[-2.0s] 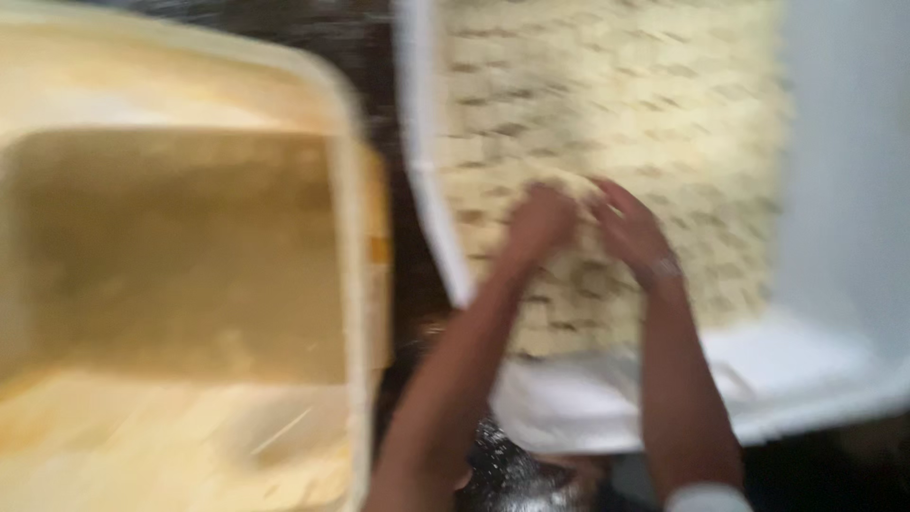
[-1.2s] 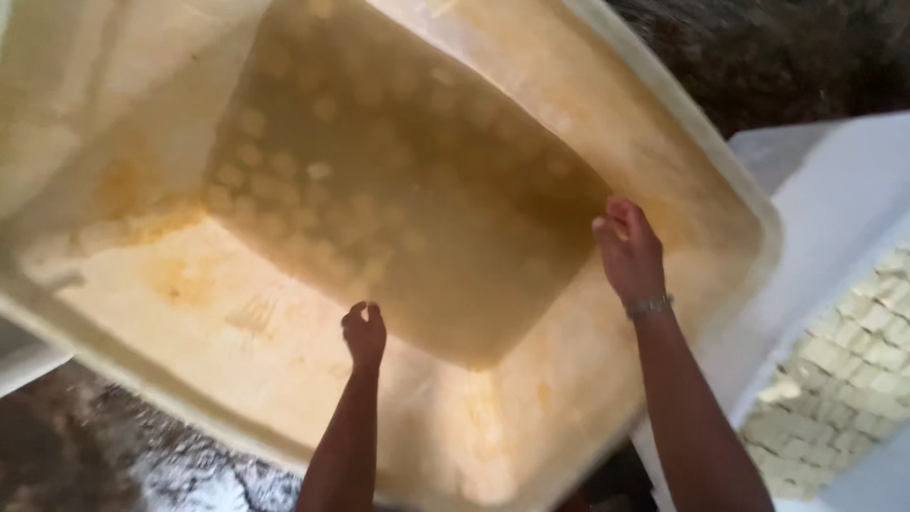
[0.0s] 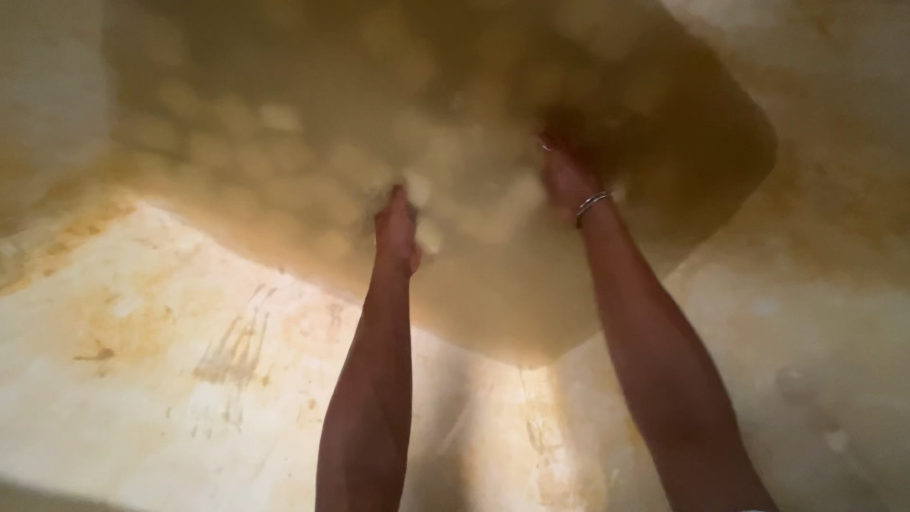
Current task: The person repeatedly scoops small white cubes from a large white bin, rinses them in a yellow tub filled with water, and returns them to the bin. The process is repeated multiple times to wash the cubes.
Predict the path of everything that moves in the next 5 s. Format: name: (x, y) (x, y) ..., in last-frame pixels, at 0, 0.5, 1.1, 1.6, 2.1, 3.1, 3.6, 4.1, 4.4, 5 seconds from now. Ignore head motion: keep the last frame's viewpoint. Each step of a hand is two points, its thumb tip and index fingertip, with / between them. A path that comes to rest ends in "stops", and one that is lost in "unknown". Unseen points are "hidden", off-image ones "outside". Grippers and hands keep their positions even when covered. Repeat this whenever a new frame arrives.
handful of white tofu cubes: hidden (467, 223) (614, 297) outside outside hidden hidden hidden hidden hidden
handful of white tofu cubes: hidden hidden hidden hidden hidden (435, 180) (423, 240) (427, 258) (436, 260) outside
left hand: (400, 189)/(406, 186) (441, 187)/(452, 192) (563, 312)/(547, 280) outside (559, 257)/(565, 250) (404, 157)/(414, 162) (396, 211)/(405, 218) (412, 231)/(417, 241) (423, 237)/(431, 240) outside
right hand: (535, 152)/(530, 147) (494, 187)/(471, 192) (656, 336)/(592, 289) (880, 363)/(855, 351) (745, 262)/(746, 240) (458, 160)/(455, 168) (450, 219)/(447, 213) (455, 234)/(439, 236) (465, 237)/(441, 235) outside

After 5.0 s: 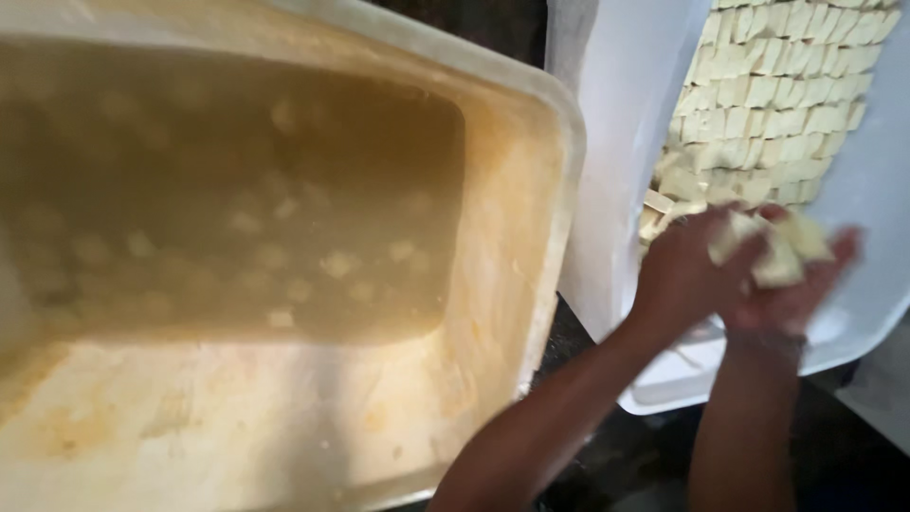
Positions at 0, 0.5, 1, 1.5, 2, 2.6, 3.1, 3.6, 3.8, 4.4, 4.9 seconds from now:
handful of white tofu cubes: (771, 246) (695, 164) hidden hidden hidden hidden hidden hidden hidden hidden hidden
handful of white tofu cubes: hidden hidden hidden hidden (258, 268) (292, 288) (299, 311) (260, 323) (247, 346) (675, 286) (715, 232)
left hand: (768, 234)/(740, 200) (592, 281)/(613, 267) (253, 313)/(249, 324) (224, 279)/(238, 271) (229, 256)/(251, 249) (259, 263)/(274, 288) (277, 279)/(285, 279) (231, 298)/(254, 299) (211, 329)/(238, 319) (693, 242)/(660, 252) (657, 227)/(658, 224)
right hand: (833, 214)/(777, 180) (733, 207)/(761, 175) (291, 123)/(295, 84) (243, 188)/(259, 161) (240, 245)/(268, 238) (308, 272)/(333, 252) (326, 275)/(318, 284) (282, 286)/(272, 298) (289, 309)/(263, 312) (722, 283)/(673, 256) (758, 279)/(729, 253)

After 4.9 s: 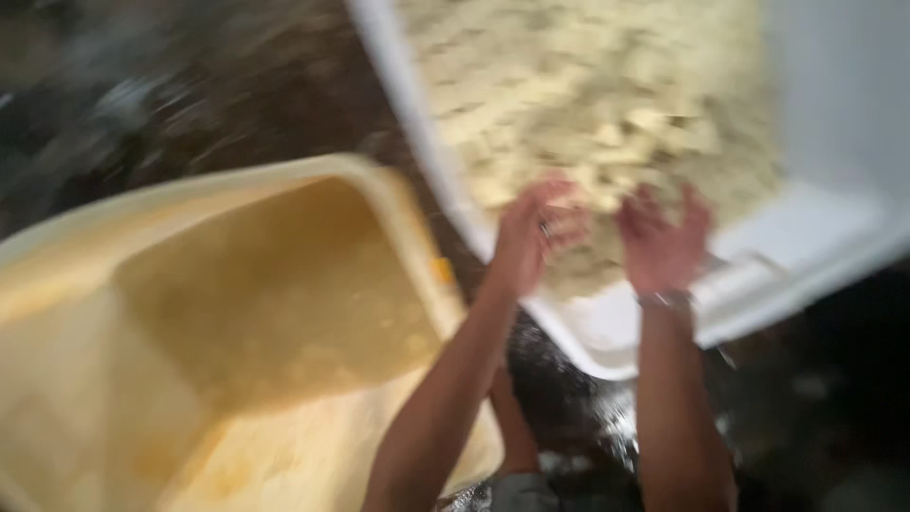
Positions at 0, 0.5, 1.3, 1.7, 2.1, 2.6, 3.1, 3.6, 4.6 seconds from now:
handful of white tofu cubes: hidden hidden hidden hidden (262, 342) (272, 350) (295, 348) (303, 351) (530, 269)
left hand: (537, 190)/(558, 182) (257, 394)/(265, 392) (192, 322)/(191, 322) (204, 325)/(222, 328) (221, 346)/(234, 339) (226, 345)/(246, 346) (247, 343)/(268, 339) (266, 344)/(287, 338) (491, 216)/(511, 219)
right hand: (704, 200)/(676, 179) (286, 289)/(292, 282) (242, 283)/(251, 263) (214, 328)/(236, 314) (260, 322)/(269, 312) (276, 313)/(282, 325) (305, 310)/(307, 320) (312, 317)/(309, 329) (616, 257)/(553, 227)

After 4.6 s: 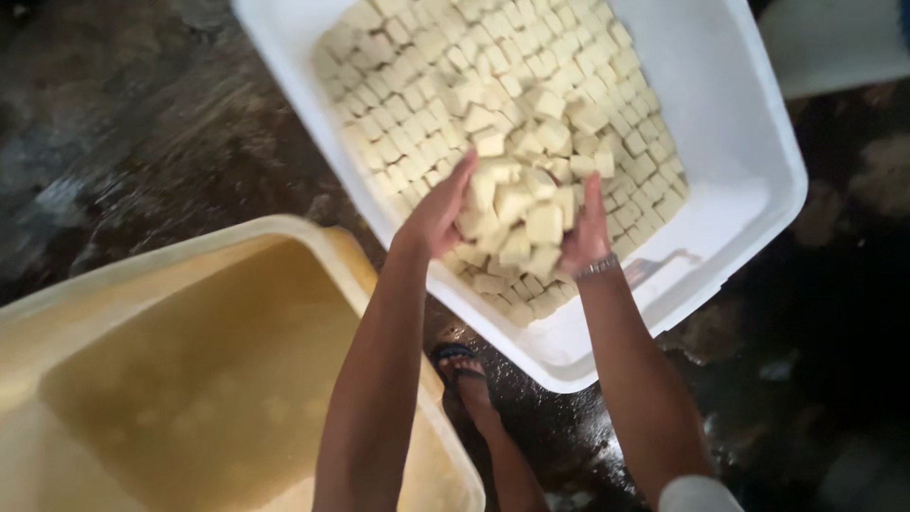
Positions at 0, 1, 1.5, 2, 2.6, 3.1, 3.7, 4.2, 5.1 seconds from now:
handful of white tofu cubes: hidden hidden hidden hidden (193, 435) (216, 435) (203, 464) (191, 499) (507, 277)
left hand: (469, 154)/(488, 171) (169, 481)/(172, 473) (121, 419)/(97, 420) (107, 415)/(129, 414) (150, 433)/(162, 429) (182, 431)/(197, 430) (178, 450)/(201, 451) (171, 461)/(192, 468) (502, 221)/(483, 226)
right hand: (600, 171)/(529, 173) (169, 349)/(172, 337) (107, 345)/(102, 310) (137, 417)/(123, 397) (206, 403)/(224, 399) (232, 396)/(241, 399) (214, 424)/(220, 439) (211, 436)/(193, 463) (578, 263)/(528, 250)

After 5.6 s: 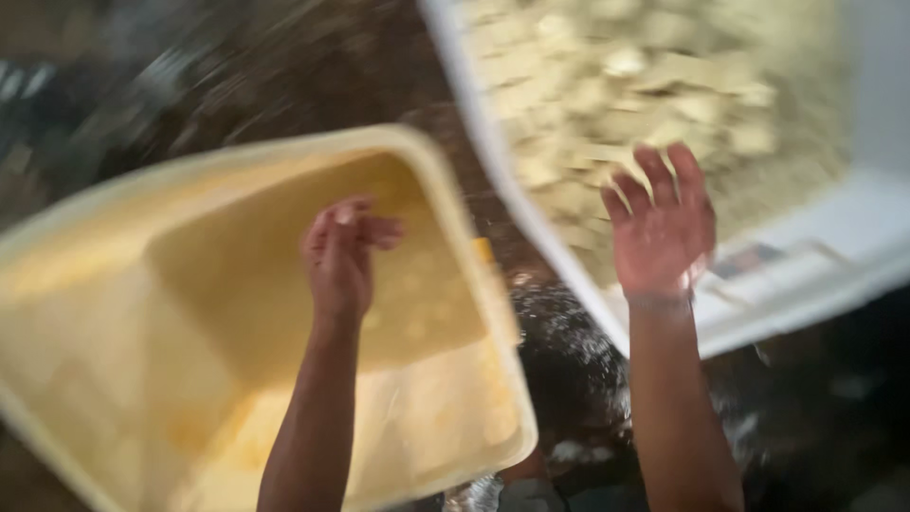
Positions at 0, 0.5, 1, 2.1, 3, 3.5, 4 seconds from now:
handful of white tofu cubes: hidden hidden hidden (394, 298) (333, 328) (460, 266) (588, 208)
left hand: (347, 215)/(366, 203) (301, 299)/(299, 295) (325, 218)/(305, 205) (359, 282)/(369, 283) (309, 319)/(333, 319) (431, 243)/(455, 257) (582, 201)/(581, 172)
right hand: (704, 196)/(679, 152) (374, 201)/(368, 185) (365, 211)/(368, 184) (403, 275)/(416, 269) (343, 303)/(339, 310) (510, 250)/(474, 227) (664, 236)/(611, 209)

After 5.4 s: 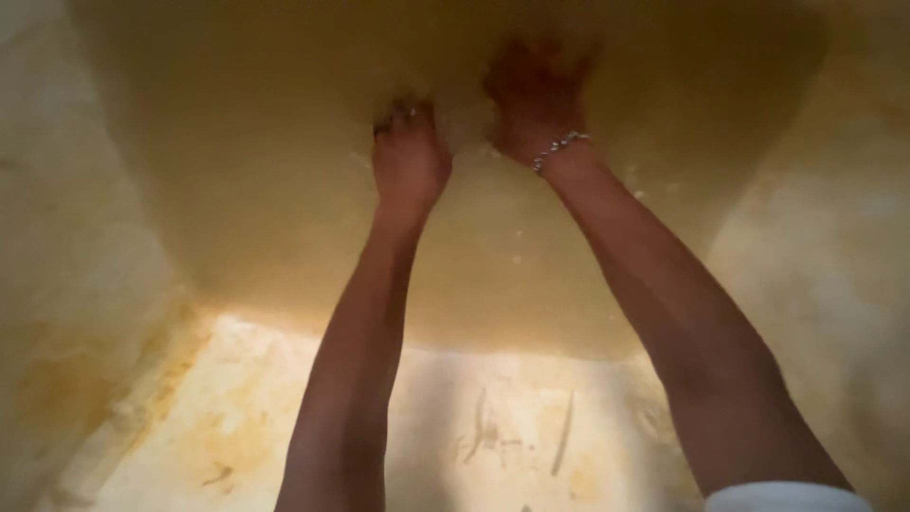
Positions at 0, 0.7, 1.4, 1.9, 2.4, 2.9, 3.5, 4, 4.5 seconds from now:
handful of white tofu cubes: hidden hidden (572, 286) (549, 295) (542, 299) (519, 316) (476, 373) outside outside
left hand: (443, 137)/(429, 89) (521, 155)/(517, 171) (534, 259)/(532, 255) (522, 270)/(521, 275) (518, 270)/(525, 278) (504, 280)/(508, 287) (458, 336)/(468, 336) outside outside
right hand: (498, 128)/(499, 72) (537, 190)/(551, 159) (581, 252)/(569, 251) (580, 264)/(568, 260) (570, 268)/(558, 265) (554, 286)/(529, 286) (505, 329)/(476, 331) outside outside

